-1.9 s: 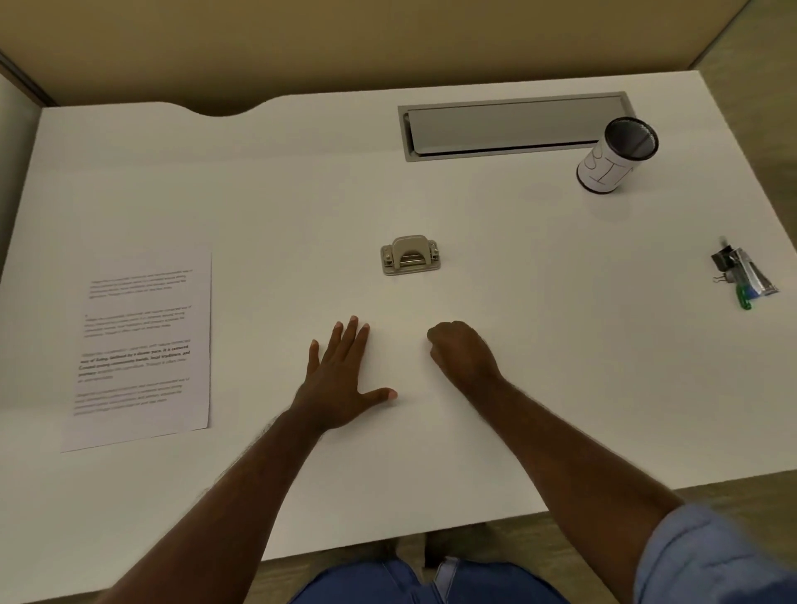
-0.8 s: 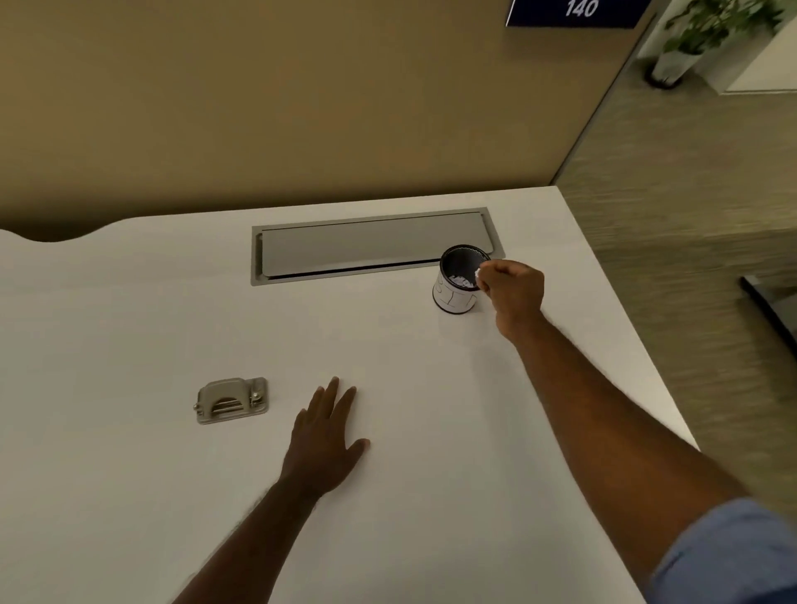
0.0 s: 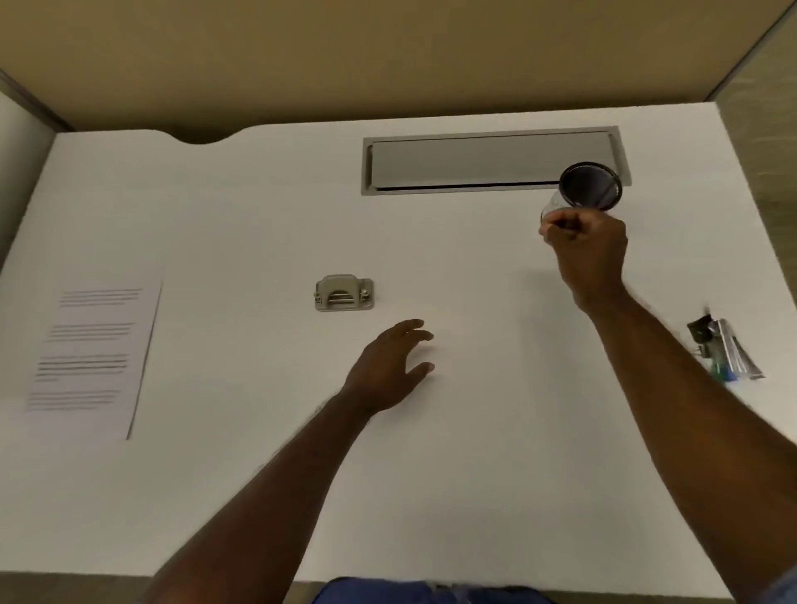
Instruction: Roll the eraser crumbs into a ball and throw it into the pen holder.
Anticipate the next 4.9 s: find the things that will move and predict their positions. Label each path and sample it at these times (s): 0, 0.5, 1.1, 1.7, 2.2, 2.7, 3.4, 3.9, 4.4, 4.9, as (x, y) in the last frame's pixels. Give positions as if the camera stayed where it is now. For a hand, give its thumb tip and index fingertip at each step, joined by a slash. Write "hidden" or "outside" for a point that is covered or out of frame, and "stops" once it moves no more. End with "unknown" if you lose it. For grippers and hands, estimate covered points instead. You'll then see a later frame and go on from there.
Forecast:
left hand: (424, 365)/(423, 335) (278, 424)/(282, 406) (254, 429)/(255, 397) (259, 431)/(262, 406) (310, 417)/(316, 389) (346, 400)/(346, 388) (345, 394)/(346, 393) (321, 388)/(322, 390) (309, 397)/(311, 399) (318, 388)/(320, 390)
right hand: (538, 241)/(532, 234) (393, 396)/(385, 384) (366, 404)/(351, 391) (358, 399)/(352, 386) (348, 406)/(359, 389) (358, 396)/(357, 396) (382, 398)/(374, 401) (364, 400)/(362, 405) (359, 397)/(358, 402) (364, 390)/(355, 393)

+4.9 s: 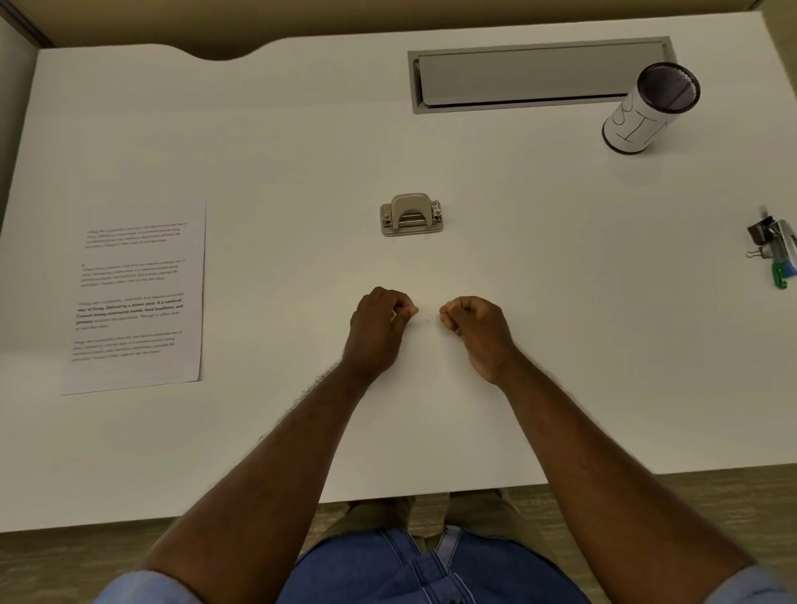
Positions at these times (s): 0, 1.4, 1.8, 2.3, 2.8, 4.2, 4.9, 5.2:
tiny pale eraser crumbs: (440, 314) (695, 72) hidden hidden hidden hidden hidden hidden
left hand: (408, 308)/(408, 311) (440, 279)/(452, 269) (427, 277)/(438, 269) (402, 295)/(402, 272) (407, 355)/(388, 301) (411, 326)/(410, 311) (428, 319)/(426, 318) (423, 316)/(421, 318)
right hand: (451, 309)/(444, 312) (697, 73)/(703, 69) (692, 61)/(678, 63) (567, 169)/(565, 161) (434, 335)/(436, 319) (439, 321)/(429, 323) (464, 318)/(462, 316) (447, 323)/(447, 327)

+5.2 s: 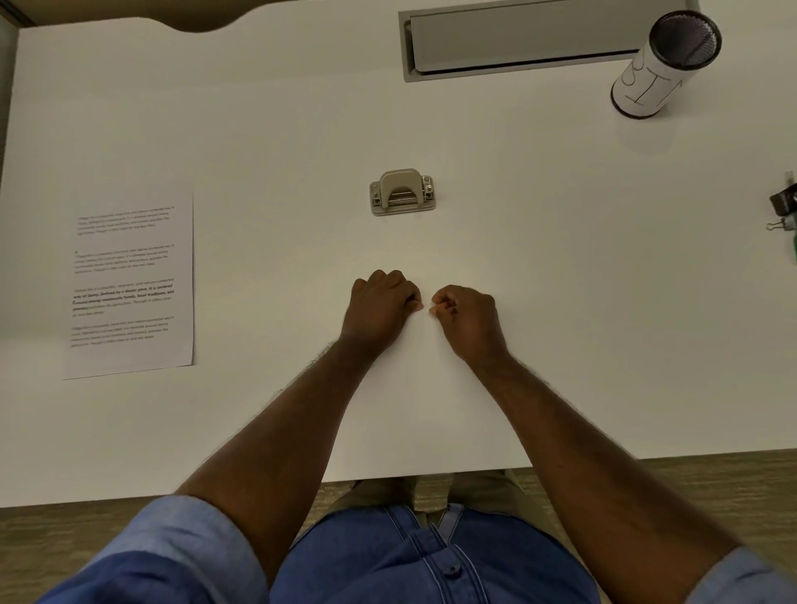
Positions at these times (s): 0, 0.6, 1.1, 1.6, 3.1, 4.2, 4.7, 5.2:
left hand: (415, 298)/(414, 300) (355, 299)/(356, 302) (323, 308)/(327, 309) (371, 298)/(374, 303) (386, 290)/(384, 282) (688, 3)/(696, 6) outside outside
right hand: (439, 305)/(440, 308) (437, 310)/(427, 311) (461, 312)/(450, 308) (456, 310)/(445, 313) (493, 285)/(495, 279) (725, 10)/(709, 14) (727, 8)/(716, 4) outside

